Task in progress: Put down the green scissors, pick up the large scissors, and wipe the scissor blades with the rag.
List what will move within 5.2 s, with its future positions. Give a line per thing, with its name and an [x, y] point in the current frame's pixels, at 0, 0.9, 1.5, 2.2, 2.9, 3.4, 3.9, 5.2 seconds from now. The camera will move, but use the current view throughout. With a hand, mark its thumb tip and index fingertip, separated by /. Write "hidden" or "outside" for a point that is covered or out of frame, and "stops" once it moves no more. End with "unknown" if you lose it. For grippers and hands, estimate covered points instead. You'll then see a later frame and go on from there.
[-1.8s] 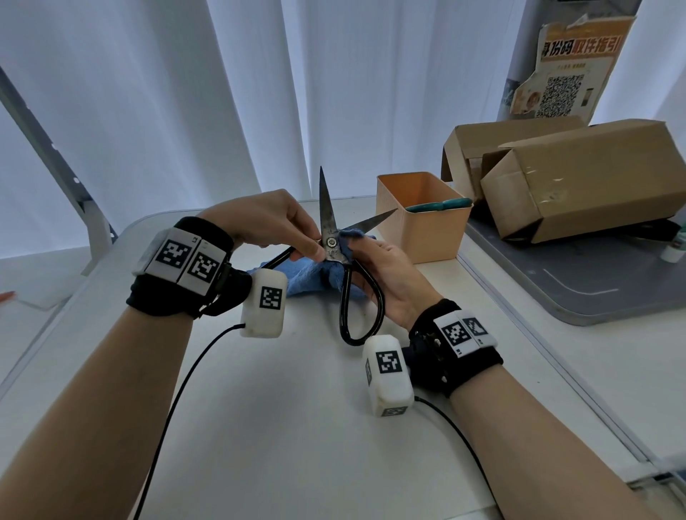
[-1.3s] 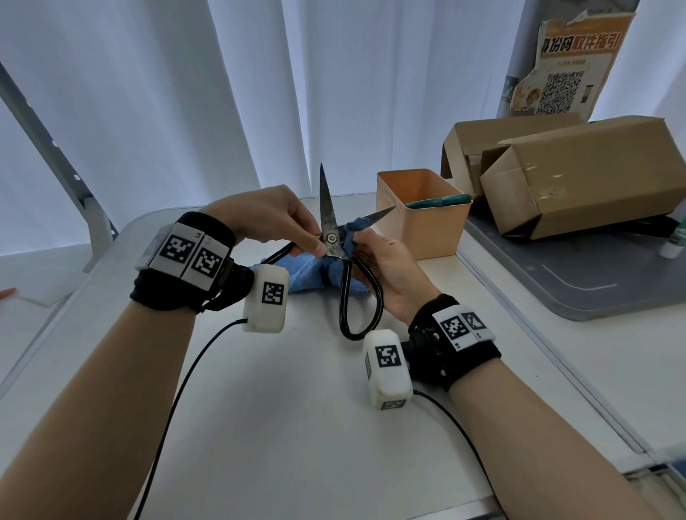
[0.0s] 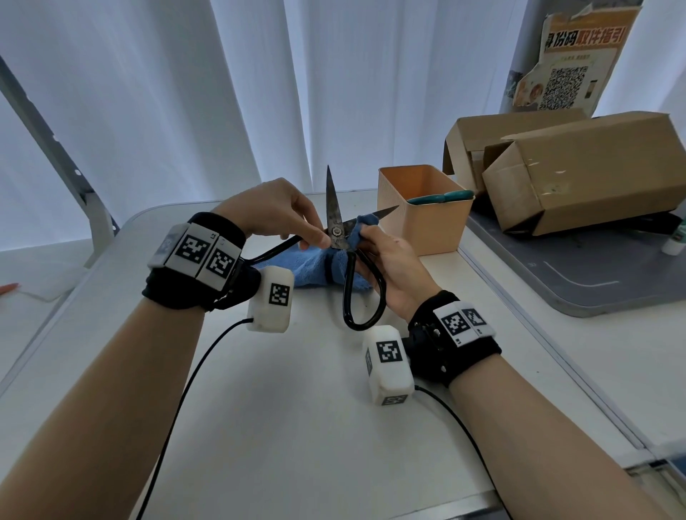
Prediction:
large black-handled scissors: [338, 234] [353, 226] [338, 227] [343, 229] [319, 228] [317, 227] [313, 225] [311, 226]
blue rag: [322, 265] [344, 253] [331, 255] [333, 252] [333, 249] stops
left hand: [334, 243]/[321, 239] [324, 215]/[327, 245] [278, 221]/[308, 238] [289, 226]/[314, 241] [302, 224]/[304, 227] [303, 223]/[301, 223] [298, 220]/[296, 220] [298, 222]/[294, 222]
right hand: [361, 226]/[350, 233] [375, 223]/[368, 229] [359, 224]/[350, 223] [357, 226]/[346, 226] [343, 231]/[336, 232] [348, 229]/[340, 231] [347, 230]/[342, 228] [359, 224]/[350, 220]

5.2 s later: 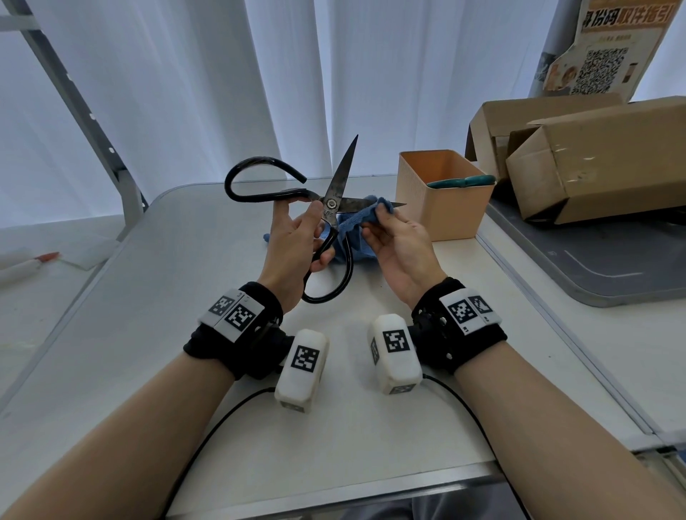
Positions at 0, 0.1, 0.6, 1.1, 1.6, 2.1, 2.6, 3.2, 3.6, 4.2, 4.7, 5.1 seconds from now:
large black-handled scissors: [331, 205] [332, 204] [327, 204] [326, 202] [315, 203] [309, 200] [300, 199] [316, 205] [322, 210] [326, 213] stops
blue rag: [355, 228] [355, 229] [357, 229] [363, 230] [362, 233] [356, 235] [349, 239] [368, 217] [352, 225] [350, 239] [354, 242] [351, 233]
left hand: [318, 201]/[315, 201] [319, 201]/[315, 202] [314, 200]/[311, 199] [312, 199]/[310, 198] [301, 199]/[301, 199] [314, 204]/[295, 198] [304, 201]/[293, 194] [319, 210]/[312, 191] [324, 215]/[318, 195] [330, 219]/[325, 198] [333, 215]/[331, 196] [333, 216]/[331, 194]
right hand: [378, 206]/[368, 202] [378, 206]/[370, 204] [381, 205]/[377, 206] [397, 198]/[394, 204] [389, 199]/[395, 196] [380, 209]/[385, 207] [369, 217]/[365, 216] [389, 189]/[377, 192] [362, 212]/[348, 200] [353, 227]/[347, 215] [350, 226]/[343, 220] [350, 227]/[349, 209]

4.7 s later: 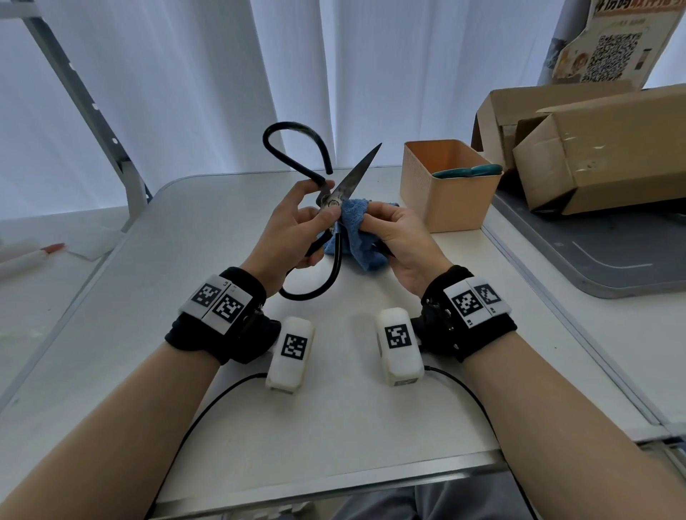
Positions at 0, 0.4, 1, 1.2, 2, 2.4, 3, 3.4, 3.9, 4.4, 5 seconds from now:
right hand: [354, 217]/[347, 210] [355, 217]/[353, 199] [356, 219]/[351, 202] [361, 215]/[355, 203] [362, 207]/[360, 204] [354, 218]/[347, 212] [351, 222]/[345, 222] stops

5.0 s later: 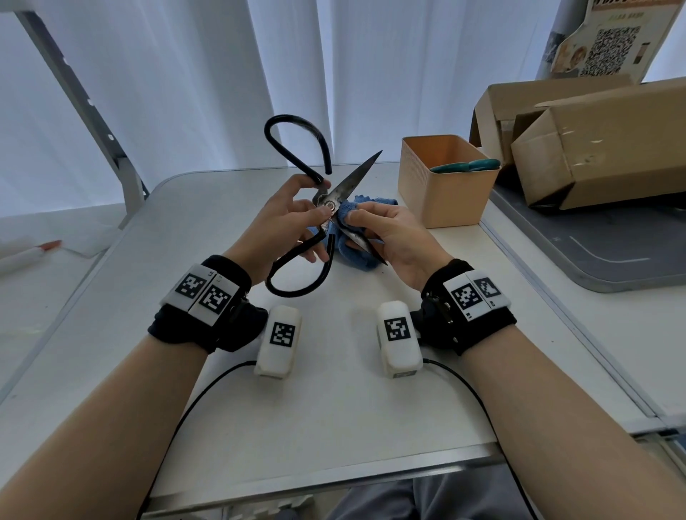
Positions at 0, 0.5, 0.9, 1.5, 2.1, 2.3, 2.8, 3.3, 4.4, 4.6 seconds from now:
large black-handled scissors: [329, 205] [329, 205] [331, 206] [342, 195] [413, 272] [415, 296] [388, 299] [373, 301] [348, 298] [355, 298]
blue rag: [355, 232] [355, 231] [355, 231] [366, 223] [432, 311] [435, 331] [418, 328] [410, 326] [402, 314] [403, 318]
left hand: [332, 207]/[331, 190] [329, 208]/[326, 191] [331, 210]/[329, 194] [345, 198]/[342, 184] [409, 283]/[409, 250] [406, 305]/[410, 271] [385, 303]/[392, 273] [369, 302]/[376, 277] [346, 302]/[348, 278] [351, 299]/[352, 275]
right hand: [347, 218]/[343, 217] [345, 220]/[343, 220] [348, 217]/[344, 217] [362, 201]/[360, 203] [439, 289]/[424, 290] [439, 315]/[427, 314] [406, 316]/[416, 324] [395, 321]/[395, 323] [407, 301]/[390, 315] [385, 316]/[385, 307]

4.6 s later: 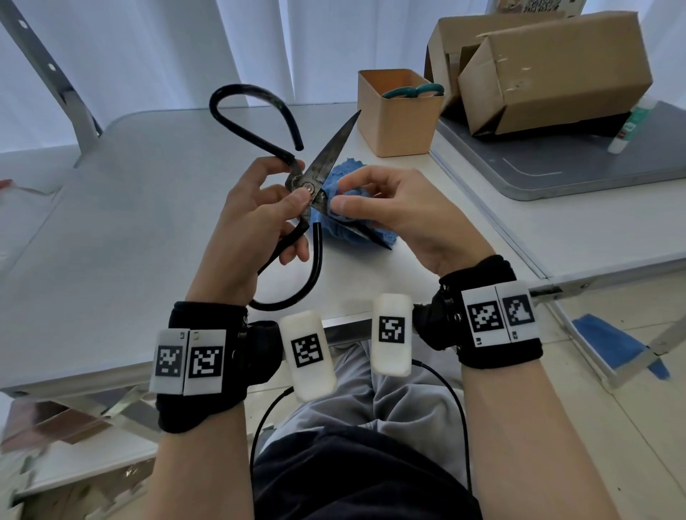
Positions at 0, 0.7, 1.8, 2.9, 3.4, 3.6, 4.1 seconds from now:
large black-handled scissors: [309, 190] [295, 182] [267, 172] [268, 169] [275, 169] [278, 174] [289, 175]
blue rag: [349, 204] [349, 210] [361, 202] [352, 215] [347, 216] stops
left hand: [306, 189]/[306, 170] [292, 183]/[291, 164] [266, 175]/[260, 159] [268, 172]/[262, 156] [272, 174]/[268, 156] [276, 175]/[272, 158] [287, 176]/[281, 159]
right hand: [334, 201]/[335, 196] [334, 219]/[343, 218] [381, 172]/[375, 175] [349, 203]/[349, 208] [344, 201]/[346, 211] [350, 204]/[349, 212] [335, 197]/[335, 202]

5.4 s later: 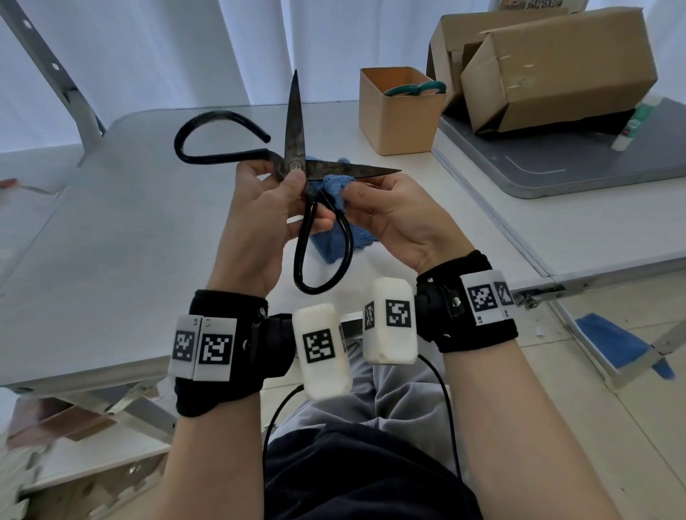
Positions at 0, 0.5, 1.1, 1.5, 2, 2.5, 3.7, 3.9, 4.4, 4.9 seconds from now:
large black-handled scissors: [295, 169] [299, 166] [300, 165] [298, 167] [291, 176] [301, 176] [277, 173] [279, 175] [273, 168] [237, 156]
blue rag: [338, 212] [350, 198] [353, 197] [358, 195] [367, 175] [355, 202] [350, 208] [351, 211] [357, 208] [383, 198]
left hand: [297, 171]/[289, 165] [302, 170]/[300, 166] [302, 170]/[301, 170] [299, 171]/[296, 172] [291, 180]/[284, 176] [300, 181]/[293, 174] [275, 176]/[271, 176] [276, 176]/[270, 174] [271, 171]/[266, 172] [238, 161]/[234, 160]
right hand: [343, 190]/[337, 183] [366, 168]/[357, 167] [372, 162]/[361, 164] [388, 156]/[381, 159] [402, 138]/[385, 142] [337, 187]/[334, 181] [339, 186]/[331, 193] [351, 194]/[332, 189] [353, 185]/[342, 186] [397, 162]/[384, 167]

